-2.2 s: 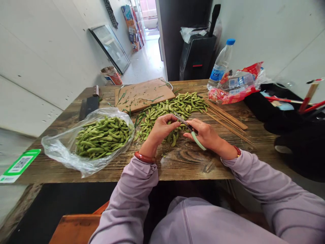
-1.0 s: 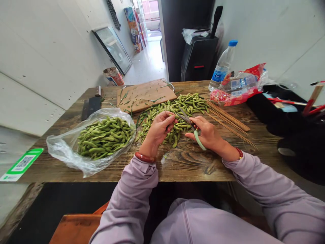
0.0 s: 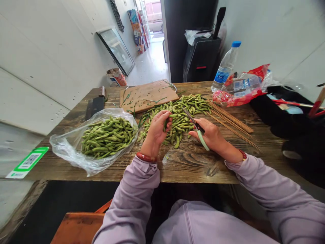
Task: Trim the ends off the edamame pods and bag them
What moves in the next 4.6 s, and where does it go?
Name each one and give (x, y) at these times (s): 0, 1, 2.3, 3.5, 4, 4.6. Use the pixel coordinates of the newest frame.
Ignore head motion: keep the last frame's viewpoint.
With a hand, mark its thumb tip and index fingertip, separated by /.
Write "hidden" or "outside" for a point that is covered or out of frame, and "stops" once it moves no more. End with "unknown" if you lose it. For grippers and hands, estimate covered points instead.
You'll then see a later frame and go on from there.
handful of green edamame pods: (167, 123) (177, 130) (176, 124) hidden hidden (172, 124)
left hand: (173, 114)/(170, 115) (180, 134)/(182, 131) (188, 124)/(185, 124) (174, 118)/(175, 119) (181, 125)/(181, 124) (181, 122)/(181, 124)

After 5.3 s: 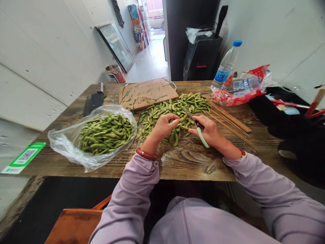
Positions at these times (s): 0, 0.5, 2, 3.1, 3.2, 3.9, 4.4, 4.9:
handful of green edamame pods: (171, 122) (175, 124) hidden (177, 124) (178, 125) (177, 124) (176, 124) (170, 117)
left hand: (180, 121)/(181, 124) (184, 125)/(186, 123) (185, 128)/(187, 129) (185, 118)/(183, 121) (187, 119)/(187, 123) (190, 125)/(190, 127) (188, 124)/(188, 126) (176, 118)/(177, 119)
right hand: (189, 130)/(189, 119) (187, 134)/(187, 124) (188, 135)/(187, 127) (189, 131)/(188, 120) (189, 131)/(189, 120) (188, 136)/(187, 124) (188, 135)/(187, 125) (188, 132)/(188, 121)

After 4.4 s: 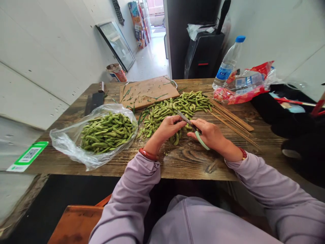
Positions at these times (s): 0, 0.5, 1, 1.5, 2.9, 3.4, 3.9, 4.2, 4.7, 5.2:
handful of green edamame pods: (176, 123) (170, 116) (175, 121) (172, 118) (169, 116) (171, 118) (163, 120) (160, 121) (157, 120) (155, 119)
left hand: (189, 123)/(189, 125) (177, 117)/(177, 118) (180, 123)/(180, 123) (185, 119)/(181, 121) (180, 115)/(176, 116) (183, 117)/(178, 118) (167, 103)/(165, 112) (166, 107)/(161, 110) (168, 122)/(170, 119) (159, 106)/(155, 109)

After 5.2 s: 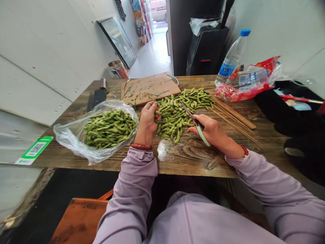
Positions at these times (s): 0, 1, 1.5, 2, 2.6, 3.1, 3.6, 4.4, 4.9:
handful of green edamame pods: (156, 115) (162, 115) (159, 115) (157, 111) (160, 112) (164, 114) hidden hidden hidden
left hand: (160, 102)/(156, 106) (166, 117)/(165, 115) (168, 109)/(165, 109) (167, 107)/(166, 108) (171, 107)/(169, 110) (170, 109)/(168, 108) unknown

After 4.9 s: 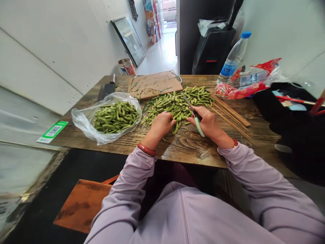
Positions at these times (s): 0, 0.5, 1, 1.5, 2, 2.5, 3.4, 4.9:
scissors with pale green handles: (194, 115) (195, 116) (194, 117) (192, 120) (188, 124) (188, 125) (189, 124) (193, 119)
left hand: (175, 121)/(173, 122) (172, 118)/(170, 121) (176, 118)/(178, 119) (176, 116)/(177, 114) (179, 117)/(177, 117) (182, 119)/(181, 118) (176, 114)/(173, 114) (176, 119)/(176, 119)
right hand: (187, 118)/(189, 110) (187, 119)/(188, 109) (187, 120)/(187, 111) (185, 123)/(185, 113) (184, 129)/(182, 117) (182, 130)/(182, 118) (182, 128)/(182, 115) (185, 123)/(186, 113)

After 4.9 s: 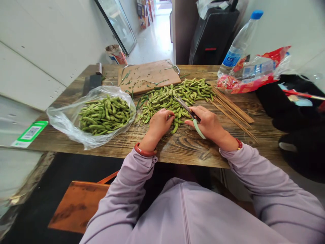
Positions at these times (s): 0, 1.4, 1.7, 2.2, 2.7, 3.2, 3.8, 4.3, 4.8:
scissors with pale green handles: (193, 117) (192, 118) (190, 121) (189, 123) (192, 118) stops
small bunch of green edamame pods: hidden (168, 116) (170, 116) (171, 117) (167, 115) (169, 115) (170, 115) (158, 112) (167, 114)
left hand: (174, 117)/(175, 117) (175, 115)/(172, 114) (179, 115)/(179, 115) (181, 117)/(182, 117) (174, 111)/(171, 111) (175, 112)/(172, 112) (177, 113)/(173, 113) (158, 100)/(157, 106) (171, 115)/(172, 115)
right hand: (185, 122)/(186, 111) (185, 122)/(185, 111) (184, 126)/(183, 114) (182, 129)/(182, 116) (184, 123)/(185, 111) (182, 126)/(183, 112) (181, 127)/(183, 115) (184, 123)/(185, 112) (183, 124)/(184, 113)

